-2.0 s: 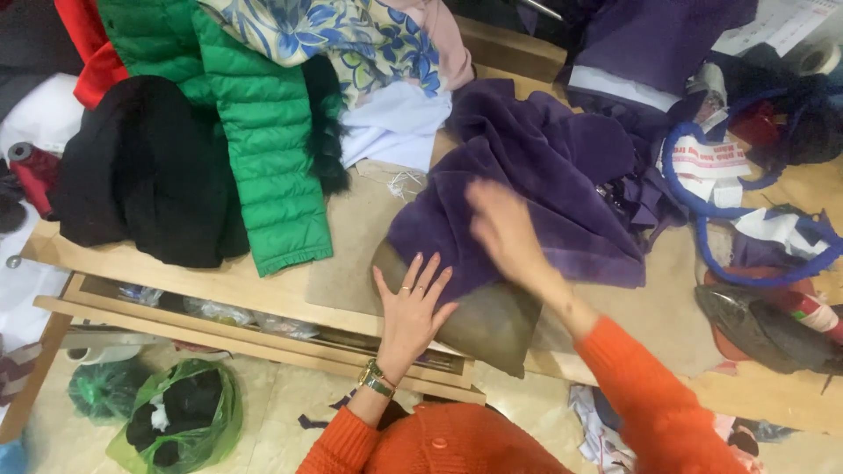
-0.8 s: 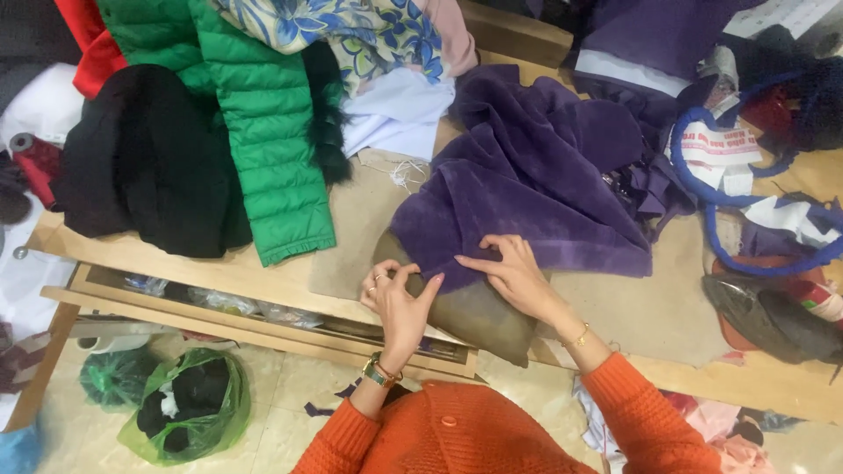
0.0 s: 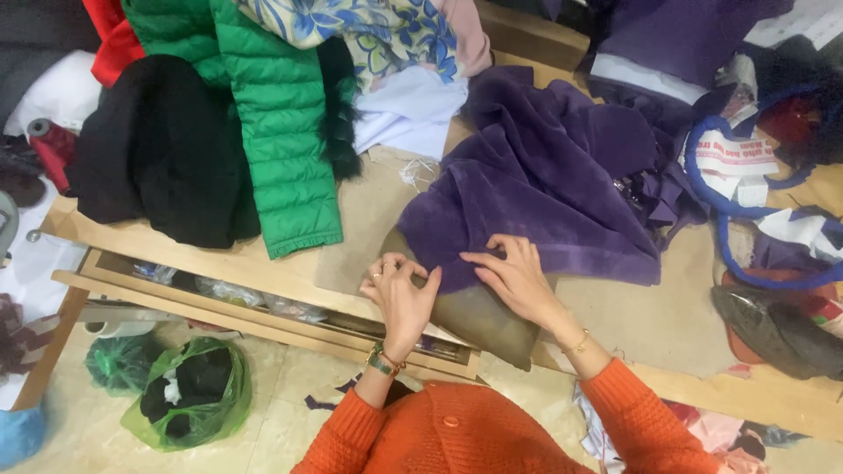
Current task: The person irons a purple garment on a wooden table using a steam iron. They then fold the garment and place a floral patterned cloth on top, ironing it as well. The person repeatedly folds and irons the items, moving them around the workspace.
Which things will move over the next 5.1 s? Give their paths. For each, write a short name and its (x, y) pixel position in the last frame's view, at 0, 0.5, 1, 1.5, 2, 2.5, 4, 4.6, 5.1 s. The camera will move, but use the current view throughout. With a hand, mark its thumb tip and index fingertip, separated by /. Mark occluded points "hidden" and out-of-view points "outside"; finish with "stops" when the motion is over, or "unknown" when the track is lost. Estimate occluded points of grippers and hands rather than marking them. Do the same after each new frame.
purple velvet garment: (536, 182) (539, 185) (547, 180) (549, 178) (547, 180) (537, 185) (547, 195) stops
blue floral cloth: (362, 26) (362, 26) (362, 26) (362, 26) (362, 26) (362, 26) (362, 26) (337, 1) (364, 44)
left hand: (439, 271)/(426, 283) (434, 280)/(448, 263) (467, 243)/(490, 222) (465, 224)/(476, 201) (438, 236)/(435, 233) (441, 280)/(428, 272) (410, 247)/(405, 225) (272, 2)/(249, 10) (336, 23)/(331, 11)
right hand: (481, 270)/(465, 261) (474, 277)/(482, 244) (462, 286)/(466, 252) (459, 292)/(464, 253) (454, 296)/(460, 255) (449, 301)/(458, 254) (429, 319)/(432, 265) (430, 312)/(440, 257) (458, 226)/(484, 172)

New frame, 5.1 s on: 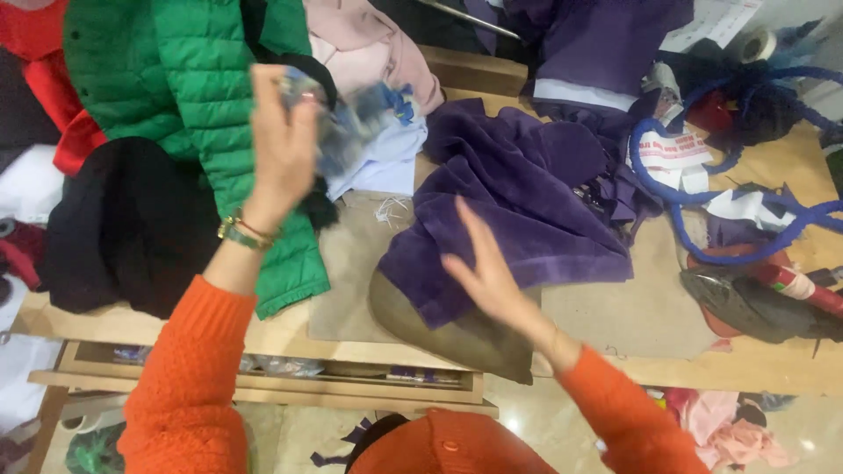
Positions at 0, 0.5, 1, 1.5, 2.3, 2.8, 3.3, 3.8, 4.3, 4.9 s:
blue floral cloth: (340, 121) (370, 219) (434, 235) (422, 163) (443, 261) (420, 275) stops
steam iron with red handle: (767, 300) (767, 300) (767, 300) (767, 300) (767, 300) (716, 284) (671, 269) (508, 295) (519, 286) (503, 295)
left hand: (303, 96)/(298, 86) (323, 157)/(285, 123) (438, 160)/(440, 142) (385, 132)/(379, 105) (503, 328)/(487, 283) (497, 312)/(475, 267) (455, 310)/(441, 278) (391, 308)/(384, 281) (362, 371)/(353, 352) (404, 365)/(386, 339)
right hand: (443, 258)/(459, 205) (457, 130)/(454, 140) (442, 147)/(440, 140) (509, 68)/(515, 65) (661, 271)/(680, 239) unknown

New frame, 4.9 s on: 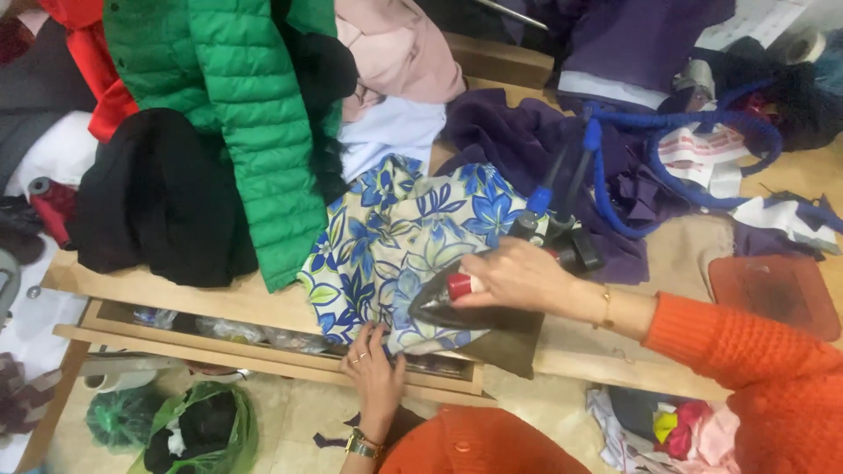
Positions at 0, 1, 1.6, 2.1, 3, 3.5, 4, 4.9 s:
purple velvet garment: (533, 161) (533, 161) (531, 221) (528, 223) (524, 230) (525, 227) (537, 181) (537, 181)
blue floral cloth: (411, 253) hidden (444, 123) (444, 123) (444, 123) (444, 123) (435, 124) (451, 106)
steam iron with red handle: (498, 290) (769, 310) (789, 306) stops
right hand: (458, 307)/(484, 273) (786, 281)/(781, 283) (667, 254)/(669, 234) (556, 290)/(537, 258) (589, 288)/(573, 260) (593, 304)/(585, 265) (498, 155)/(519, 128) (675, 37)/(673, 40)

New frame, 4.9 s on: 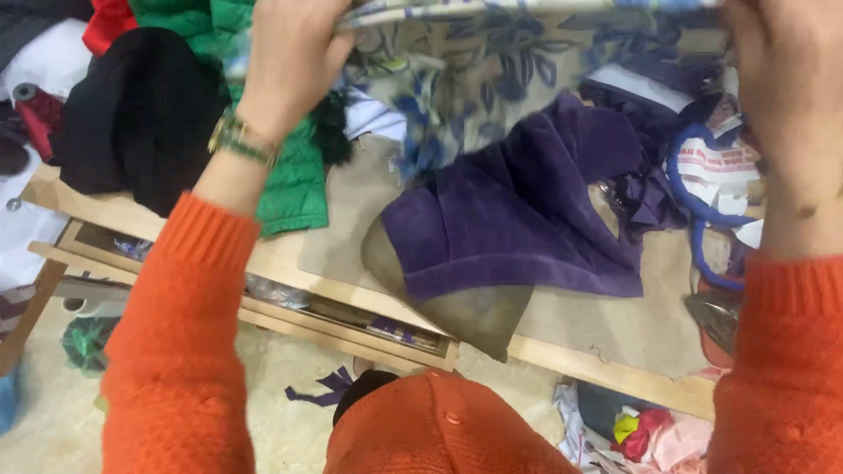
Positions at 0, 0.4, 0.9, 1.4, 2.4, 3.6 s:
blue floral cloth: (468, 66) (433, 218) (423, 217) (423, 217) (423, 217) (388, 126)
steam iron with red handle: (715, 316) (715, 316) (771, 329) (557, 261) (466, 247) (743, 329)
right hand: (718, 21)/(715, 23) (634, 277)/(638, 241) (760, 332)/(787, 302) (538, 261)/(562, 246) (461, 223)/(481, 205) (747, 328)/(756, 284)

